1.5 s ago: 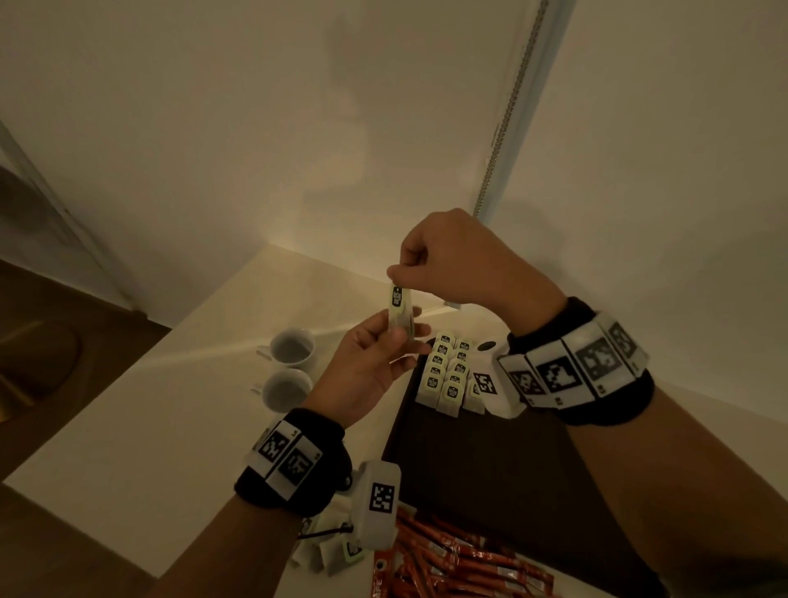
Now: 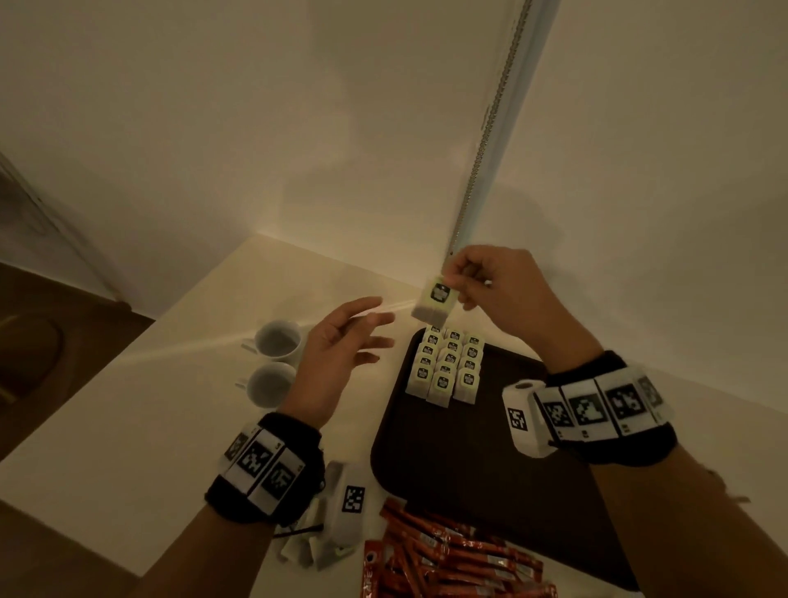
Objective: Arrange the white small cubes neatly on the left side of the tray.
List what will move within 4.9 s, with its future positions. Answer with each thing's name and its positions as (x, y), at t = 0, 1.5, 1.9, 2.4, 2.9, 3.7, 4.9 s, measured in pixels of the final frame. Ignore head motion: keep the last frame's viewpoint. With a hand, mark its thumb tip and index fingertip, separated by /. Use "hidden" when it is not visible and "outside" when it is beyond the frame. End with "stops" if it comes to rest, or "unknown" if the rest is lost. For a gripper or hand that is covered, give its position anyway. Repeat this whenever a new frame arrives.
white tea bag with dark label: (436, 301) (463, 396) stops
left hand: (371, 316)/(381, 300) (202, 508)/(222, 503) (172, 542)/(196, 533) (287, 508)/(302, 473) (253, 416)/(262, 400) (259, 390)/(263, 392) (398, 366)/(402, 357)
right hand: (447, 278)/(446, 278) (347, 511)/(346, 482) (325, 557)/(317, 505) (291, 518)/(282, 498) (290, 544)/(305, 505) (274, 576)/(292, 511) (359, 316)/(375, 314)

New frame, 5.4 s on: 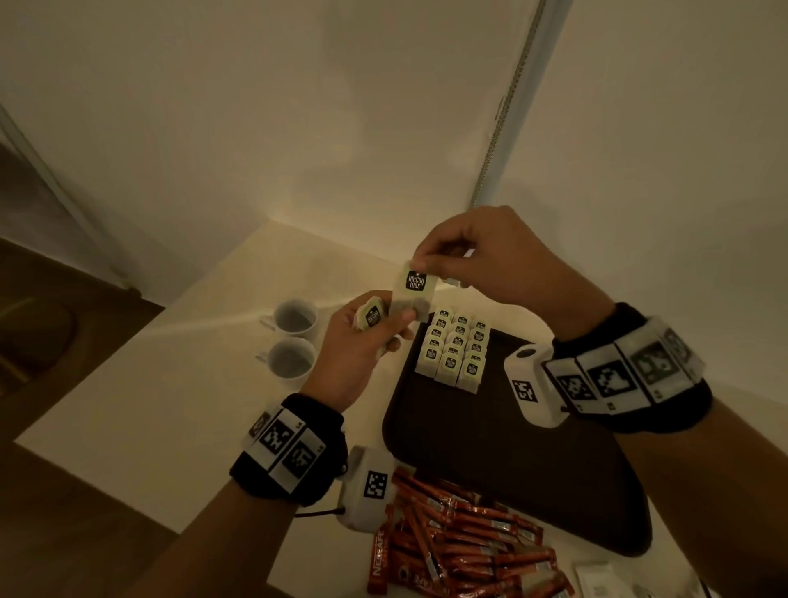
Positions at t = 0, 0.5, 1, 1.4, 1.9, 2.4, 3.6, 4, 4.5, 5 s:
white tea bag with dark label: (414, 291) (408, 281) (435, 294) (426, 385) (425, 372) stops
white tea bag with dark label: (372, 318) (375, 315) (371, 332) (362, 310) (359, 313) (379, 317) (416, 250) (418, 261) (416, 254) (428, 256)
white tea bag with dark label: hidden hidden hidden (345, 324) (342, 327) hidden (397, 306) (385, 290) (385, 296) (394, 302)
left hand: (418, 313)/(412, 302) (409, 304)/(414, 302) (367, 289)/(385, 289) (330, 275)/(381, 282) (325, 280)/(376, 289) (352, 279)/(400, 289) (402, 267)/(425, 271) (428, 282)/(417, 268) (411, 282)/(420, 276) (416, 282)/(423, 277)
right hand: (412, 261)/(411, 263) (409, 252)/(408, 254) (437, 269)/(433, 268) (437, 372)/(433, 369) (435, 358)/(435, 357) (374, 307)/(373, 294) (417, 224)/(399, 219) (419, 240)/(411, 240) (418, 231)/(414, 227) (433, 232)/(430, 232)

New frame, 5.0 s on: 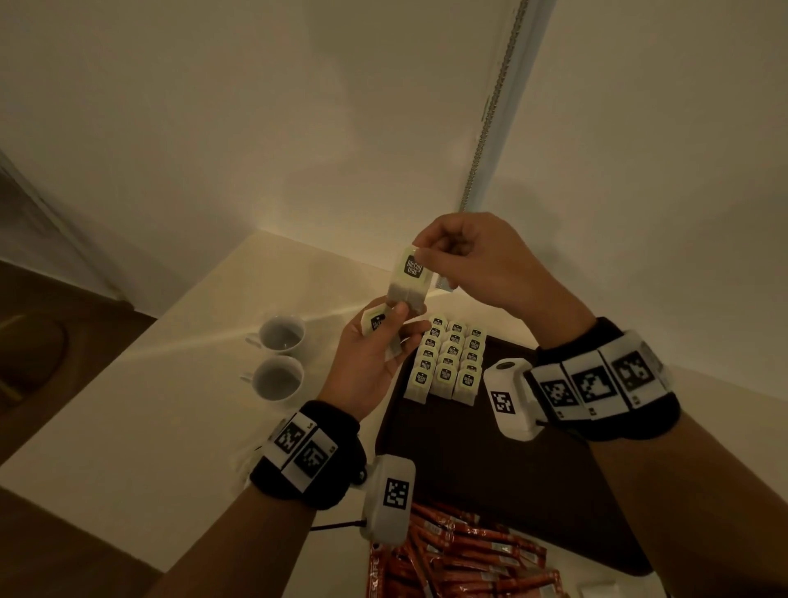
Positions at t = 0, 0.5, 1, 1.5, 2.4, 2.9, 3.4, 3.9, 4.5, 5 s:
white tea bag with dark label: (410, 279) (447, 396) (442, 393) stops
white tea bag with dark label: (378, 324) (345, 331) (354, 332) (385, 333) (406, 287) (399, 285) (418, 276) (478, 373) (464, 400) (462, 402)
left hand: (400, 303)/(408, 296) (350, 298)/(362, 293) (321, 294)/(370, 297) (350, 280)/(407, 292) (411, 308)/(424, 301) (413, 294)/(416, 280) (414, 301)/(426, 287) (305, 418)/(318, 410) (189, 515)/(208, 510) (190, 533)/(209, 522)
right hand: (416, 249)/(413, 249) (456, 384)/(450, 379) (452, 381)/(450, 379) (390, 308)/(386, 300) (386, 243)/(383, 238) (392, 244)/(391, 250) (420, 234)/(421, 242) (487, 358)/(481, 352) (474, 387)/(472, 385) (338, 458)/(335, 440)

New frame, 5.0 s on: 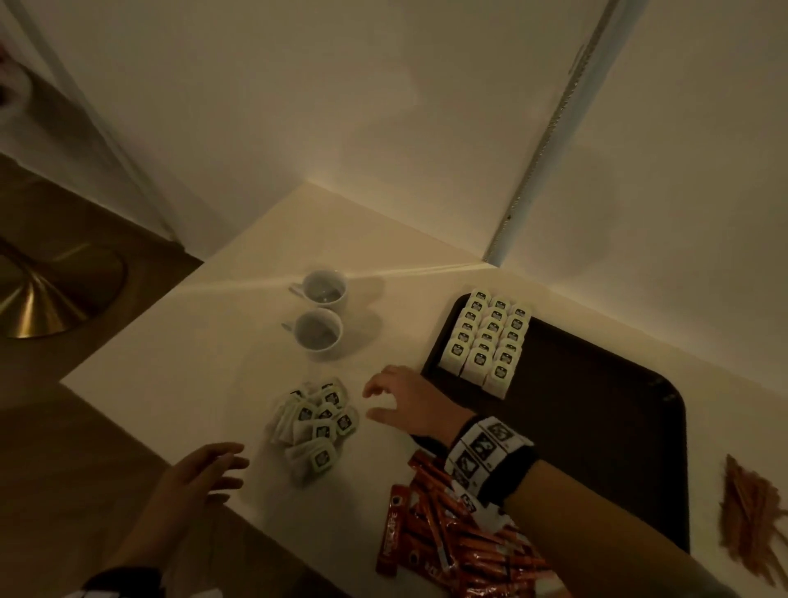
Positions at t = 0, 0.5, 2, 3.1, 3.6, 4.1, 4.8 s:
white tea bag with dark label: hidden hidden (465, 249) (470, 227) (475, 225) (465, 219) (462, 362)
white tea bag with dark label: hidden hidden (417, 276) (416, 258) (422, 260) (417, 265) (376, 276)
left hand: (226, 458)/(243, 452) (200, 485)/(219, 475) (435, 245)/(455, 250) (456, 249)/(461, 242) (469, 255)/(468, 235) (451, 243)/(462, 238) (348, 225)/(410, 240)
right hand: (367, 414)/(365, 396) (309, 457)/(303, 421) (468, 216)/(460, 217) (465, 170)/(468, 189) (473, 196)/(475, 197) (467, 191)/(469, 189) (475, 347)/(468, 343)

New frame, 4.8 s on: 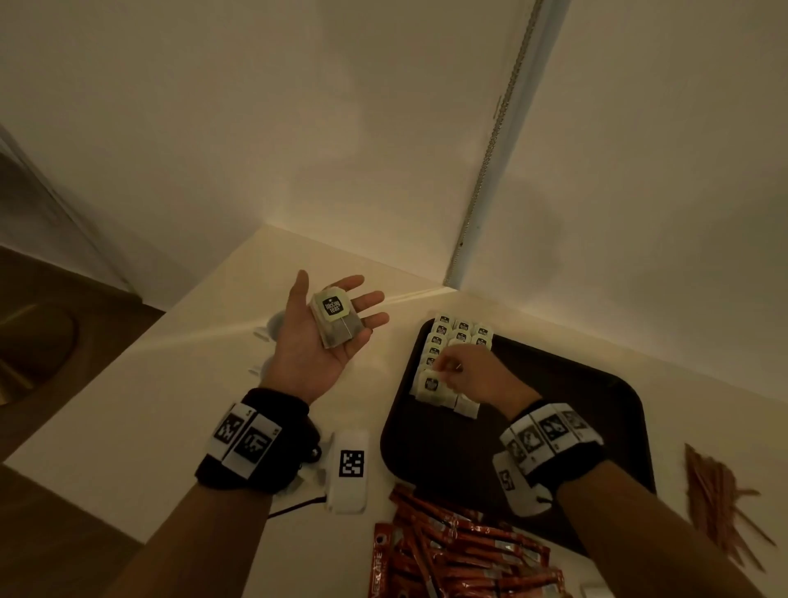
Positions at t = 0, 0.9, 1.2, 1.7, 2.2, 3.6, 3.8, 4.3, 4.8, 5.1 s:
white tea bag with dark label: (336, 316) (361, 329) (384, 313) (384, 306) (398, 247) (415, 245) (434, 294) (444, 416) (442, 404) (442, 404)
white tea bag with dark label: hidden hidden (364, 319) (358, 302) (350, 282) (368, 292) (350, 310) (337, 324) (356, 332) (386, 307)
left hand: (304, 269)/(365, 278) (333, 281)/(388, 302) (344, 266)/(405, 288) (366, 268)/(410, 281) (381, 260)/(391, 245) (399, 272)/(402, 262) (337, 265)/(372, 270) (312, 285)/(362, 289) (313, 286)/(375, 296) (358, 254)/(417, 268)
right hand: (442, 372)/(435, 369) (399, 303)/(401, 291) (374, 304)/(378, 280) (380, 300)/(383, 281) (395, 219)/(393, 199) (419, 213)/(416, 216) (446, 276)/(438, 271) (452, 402)/(451, 398) (441, 357)/(445, 354) (386, 283)/(385, 278)

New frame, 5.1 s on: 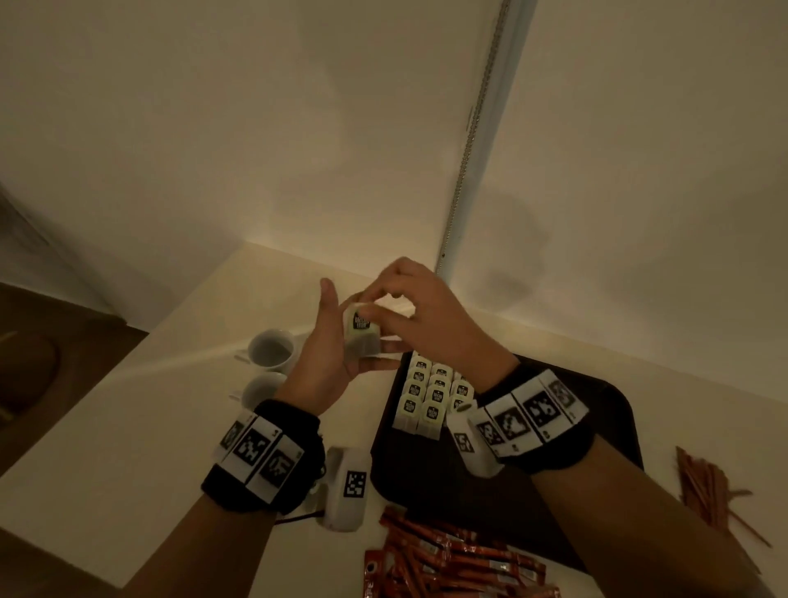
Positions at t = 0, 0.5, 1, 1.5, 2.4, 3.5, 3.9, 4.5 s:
white tea bag with dark label: (361, 330) (376, 231) (376, 253) (396, 259) (459, 431) (453, 429) stops
white tea bag with dark label: hidden hidden hidden hidden (311, 482) (286, 490) (286, 471) (304, 412)
white tea bag with dark label: hidden hidden hidden hidden (280, 488) (280, 488) (290, 485) (274, 394)
left hand: (330, 277)/(393, 287) (383, 254)/(387, 239) (391, 280)/(410, 266) (374, 281)/(384, 260) (191, 515)/(213, 508) (186, 568)/(190, 556) (260, 501)/(253, 503) (254, 404)/(265, 396)
right hand: (361, 304)/(360, 299) (378, 198)/(370, 192) (365, 202)/(362, 205) (392, 214)/(392, 215) (471, 417)/(469, 415) (300, 518)/(278, 470) (299, 485)/(287, 469) (317, 398)/(321, 390)

